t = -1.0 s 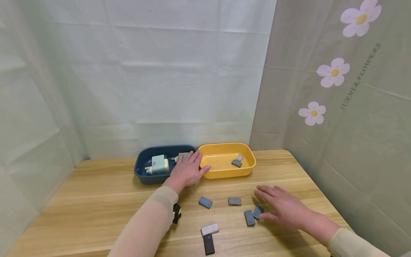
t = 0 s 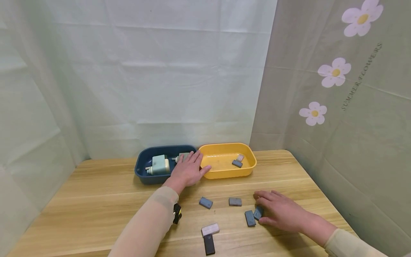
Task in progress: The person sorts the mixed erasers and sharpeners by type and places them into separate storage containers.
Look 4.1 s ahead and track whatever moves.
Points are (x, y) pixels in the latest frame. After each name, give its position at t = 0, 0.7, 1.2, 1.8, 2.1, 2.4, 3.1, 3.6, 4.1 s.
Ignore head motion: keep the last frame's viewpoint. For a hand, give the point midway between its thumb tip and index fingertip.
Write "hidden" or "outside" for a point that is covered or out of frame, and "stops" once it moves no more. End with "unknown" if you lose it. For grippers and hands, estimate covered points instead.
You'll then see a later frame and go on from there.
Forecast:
blue-gray eraser: (258, 213) (259, 213) (259, 210) (259, 202) (257, 196) (254, 189) (249, 174) (244, 166) (241, 160)
right hand: (250, 214) (251, 215) (252, 212) (252, 202) (251, 198) (248, 191) (242, 176) (237, 167) (234, 161)

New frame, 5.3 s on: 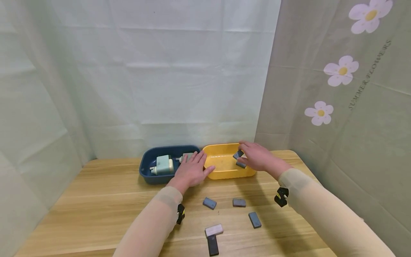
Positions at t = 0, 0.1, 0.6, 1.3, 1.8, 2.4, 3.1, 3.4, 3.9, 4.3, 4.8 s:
blue-gray eraser: (238, 155) (238, 154) (237, 154) (232, 169) stops
right hand: (231, 155) (231, 155) (230, 154) (227, 153) (227, 158) (227, 167) (228, 179) (226, 185) (221, 195) (218, 204) (213, 216)

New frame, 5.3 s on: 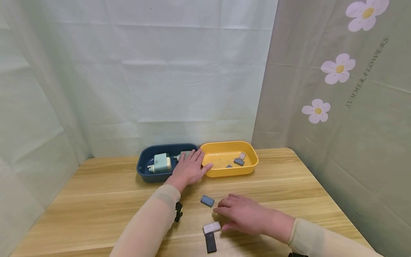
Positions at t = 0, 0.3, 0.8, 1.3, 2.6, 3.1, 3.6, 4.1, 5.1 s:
white eraser: (212, 228) (212, 228) (212, 229) (213, 229) (217, 220) (227, 202) (233, 190) (237, 180) (236, 161)
right hand: (210, 222) (211, 226) (212, 227) (212, 226) (215, 218) (227, 204) (233, 192) (237, 182) (235, 163)

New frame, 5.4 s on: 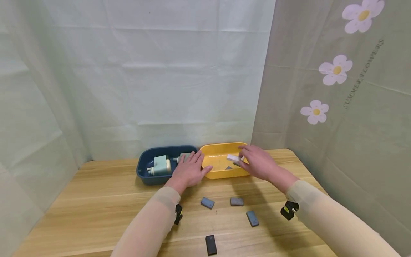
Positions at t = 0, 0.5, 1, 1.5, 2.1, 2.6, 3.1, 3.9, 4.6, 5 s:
white eraser: (234, 158) (234, 155) (234, 154) (233, 155) (230, 158) (230, 159) (226, 160) stops
right hand: (233, 161) (233, 158) (232, 156) (232, 158) (231, 162) (232, 164) (227, 158) (219, 154) (219, 164) (216, 170)

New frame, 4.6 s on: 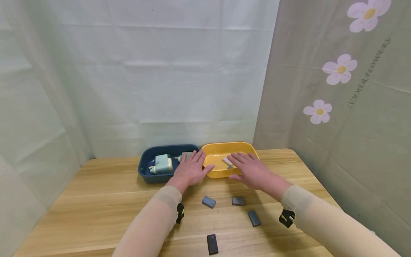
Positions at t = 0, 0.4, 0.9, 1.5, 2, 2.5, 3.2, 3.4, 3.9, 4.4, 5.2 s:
blue eraser: (209, 202) (209, 202) (209, 202) (209, 202) (209, 202) (209, 202) (208, 202) (208, 202) (208, 202) (208, 202) (219, 193)
right hand: (223, 168) (220, 174) (217, 180) (212, 189) (208, 196) (208, 202) (208, 205) (208, 204) (208, 203) (210, 203) (220, 196)

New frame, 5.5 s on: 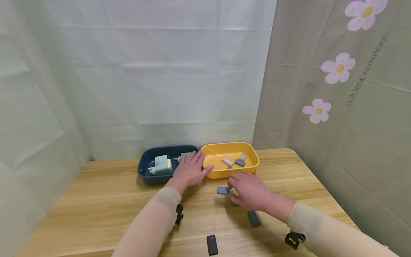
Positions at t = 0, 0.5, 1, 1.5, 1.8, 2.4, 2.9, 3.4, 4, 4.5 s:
blue eraser: (223, 191) (229, 184) (234, 175) (235, 164) (236, 160) (234, 154) (233, 151) stops
right hand: (223, 193) (230, 187) (233, 178) (235, 168) (235, 164) (233, 157) (232, 155) (231, 152) stops

